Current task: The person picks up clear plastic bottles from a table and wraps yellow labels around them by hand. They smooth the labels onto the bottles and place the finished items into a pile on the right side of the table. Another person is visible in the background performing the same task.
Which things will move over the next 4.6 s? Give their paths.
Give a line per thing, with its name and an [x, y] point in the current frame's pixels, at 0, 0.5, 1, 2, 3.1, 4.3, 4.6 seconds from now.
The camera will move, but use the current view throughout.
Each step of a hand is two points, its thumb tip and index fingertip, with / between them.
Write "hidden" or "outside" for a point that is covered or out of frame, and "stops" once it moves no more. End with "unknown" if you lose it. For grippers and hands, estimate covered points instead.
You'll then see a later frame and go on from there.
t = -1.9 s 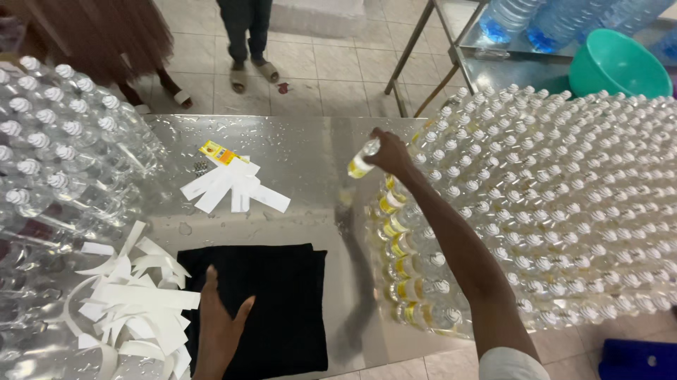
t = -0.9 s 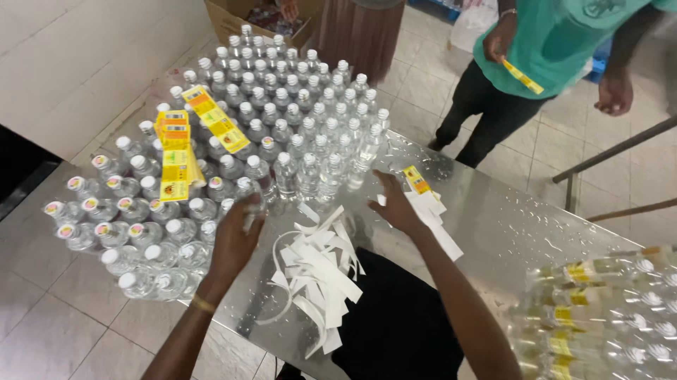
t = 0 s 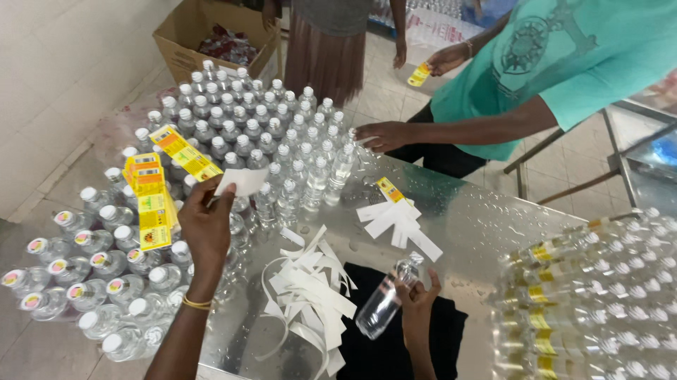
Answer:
clear plastic bottle with white cap: [387, 299] [435, 367] stops
yellow label strip: [242, 182] [386, 276] [406, 310] [411, 321] [419, 356] [411, 327] [418, 329]
left hand: [231, 187]/[225, 177] [359, 270]/[356, 257] [391, 306]/[391, 295] [395, 312]/[396, 306] [402, 313]/[402, 302] [391, 322]/[392, 311] [398, 326]/[398, 316]
right hand: [396, 282]/[426, 267] [435, 318]/[443, 302] [393, 316]/[396, 295] [401, 324]/[401, 304] [412, 321]/[417, 302] [398, 331]/[400, 311] [407, 332]/[407, 314]

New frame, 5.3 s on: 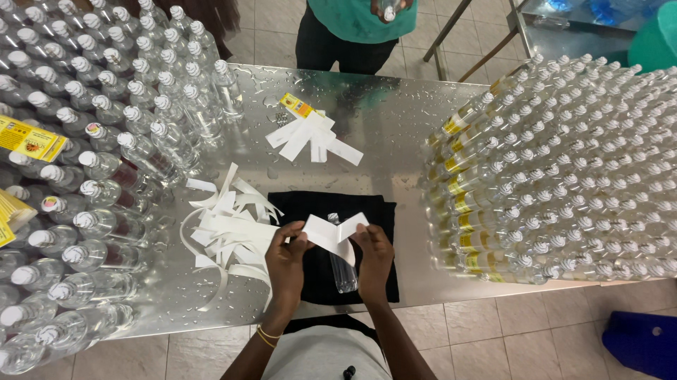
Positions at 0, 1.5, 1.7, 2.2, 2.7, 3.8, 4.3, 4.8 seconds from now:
yellow label strip: [345, 232] [305, 257] [299, 248] [328, 234] [352, 236] [335, 229] [353, 268] [351, 268]
white label backing strip: [319, 232] [294, 242] [277, 237] [254, 231] [274, 240] [277, 209] stops
left hand: [301, 234]/[301, 222] [282, 233]/[293, 234] [261, 226]/[269, 229] [210, 205]/[216, 203] [225, 216]/[230, 214] [327, 245]/[311, 222] [345, 255]/[334, 226] [343, 280]/[347, 278]
right hand: [360, 229]/[353, 227] [314, 245]/[310, 240] [314, 249]/[312, 245] [371, 243]/[366, 242] [399, 239]/[393, 237] [355, 270]/[344, 250] [357, 259]/[358, 250] [366, 267]/[363, 265]

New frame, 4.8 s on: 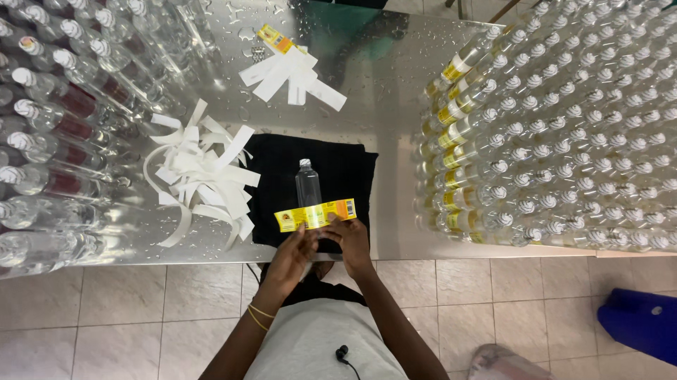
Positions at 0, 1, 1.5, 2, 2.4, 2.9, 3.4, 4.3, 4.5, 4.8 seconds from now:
clear plastic bottle with white cap: [309, 196] [309, 196] [309, 196] [308, 210] [329, 210] [375, 191] [362, 170] hidden hidden hidden
yellow label strip: [315, 215] [311, 219] [316, 216] [334, 219] [341, 235] [341, 189] [351, 184] hidden hidden hidden
left hand: [305, 227]/[311, 225] [302, 222]/[301, 229] [305, 225]/[297, 225] [311, 203]/[297, 197] [336, 206]/[322, 187] [354, 221]/[335, 182] [360, 204]/[344, 164] outside outside [57, 241]/outside
right hand: [328, 214]/[329, 213] [325, 217]/[329, 217] [309, 221]/[328, 211] [329, 238]/[357, 207] [346, 216]/[338, 208] [373, 188]/[415, 160] [366, 168]/[374, 141] [241, 92]/[233, 84] [94, 118]/[66, 115] [47, 58]/outside

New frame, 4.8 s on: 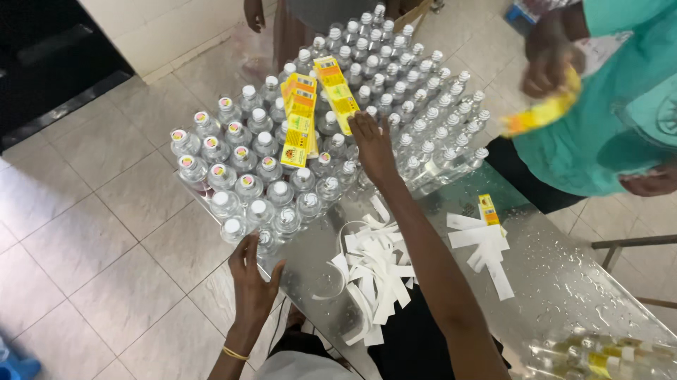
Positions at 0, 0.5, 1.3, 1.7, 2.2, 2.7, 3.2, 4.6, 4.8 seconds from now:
clear plastic bottle with white cap: [269, 250] [289, 275] [424, 347] [434, 350] stops
yellow label strip: [337, 95] [387, 130] [509, 367] [481, 360] outside [476, 379] [478, 378] outside outside
left hand: [283, 261]/[256, 233] [298, 277]/[286, 265] [455, 334]/[439, 309] [460, 338]/[456, 338] [474, 377]/[475, 364] outside/[474, 379] outside/[471, 379] outside outside
right hand: [369, 142]/[350, 118] [418, 155]/[422, 150] outside outside outside/[495, 370] outside/[483, 374] outside/[483, 379] outside outside

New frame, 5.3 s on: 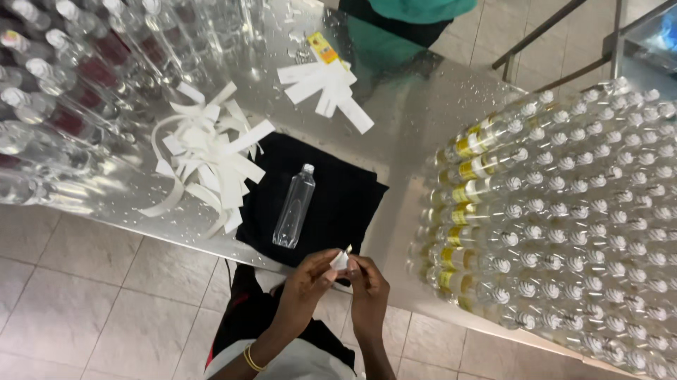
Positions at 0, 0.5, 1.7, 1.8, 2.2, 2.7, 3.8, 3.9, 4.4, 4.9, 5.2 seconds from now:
clear plastic bottle with white cap: [294, 207] [294, 207] [294, 207] [294, 207] [294, 207] [294, 207] [294, 207] [294, 207] [294, 207] [285, 221] [290, 218]
yellow label strip: [342, 261] [310, 262] [274, 219] [273, 219] [288, 237] [288, 237] [291, 228] [290, 229] [289, 225] [292, 252] [292, 250]
white label backing strip: hidden [307, 252] [213, 157] stops
left hand: [335, 274]/[336, 253] [299, 236]/[307, 241] [259, 210]/[282, 216] [267, 219]/[276, 222] [280, 235]/[282, 232] [275, 231]/[274, 237] [280, 224]/[277, 230] [281, 224]/[277, 230] [280, 225]/[276, 228] [287, 217]/[289, 205] [294, 225]/[289, 205]
right hand: [352, 262]/[344, 258] [314, 250]/[308, 247] [269, 262]/[257, 248] [275, 272]/[262, 259] [319, 270]/[322, 257] [305, 239]/[307, 242] [307, 232]/[309, 236] [307, 232]/[308, 235] [284, 231]/[306, 236] [289, 264]/[347, 245] [285, 259]/[314, 237]

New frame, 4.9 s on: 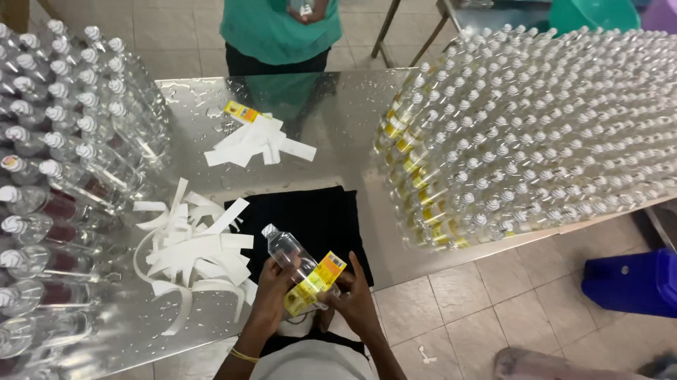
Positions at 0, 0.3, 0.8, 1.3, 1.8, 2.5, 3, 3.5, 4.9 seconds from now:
clear plastic bottle with white cap: [296, 262] [298, 258] [318, 254] [385, 236] [373, 209] hidden hidden hidden hidden
yellow label strip: [315, 283] [314, 282] [325, 281] [362, 250] [363, 226] hidden hidden hidden hidden
clear plastic bottle with white cap: hidden hidden hidden hidden hidden hidden [29, 296] [98, 319] [308, 258]
yellow label strip: hidden hidden hidden hidden hidden outside outside outside [285, 220]
left hand: [296, 258]/[290, 249] [304, 261]/[290, 249] [326, 256]/[310, 232] [368, 266]/[351, 232] [374, 242]/[358, 217] [193, 326]/[189, 312] outside outside [269, 221]/[266, 214]
right hand: [319, 293]/[353, 252] [313, 291]/[325, 261] [353, 258]/[344, 237] [388, 228]/[408, 203] [375, 203]/[384, 175] [392, 142]/[391, 123] [44, 348]/[12, 309] [98, 335]/[98, 296] [276, 227]/[274, 206]

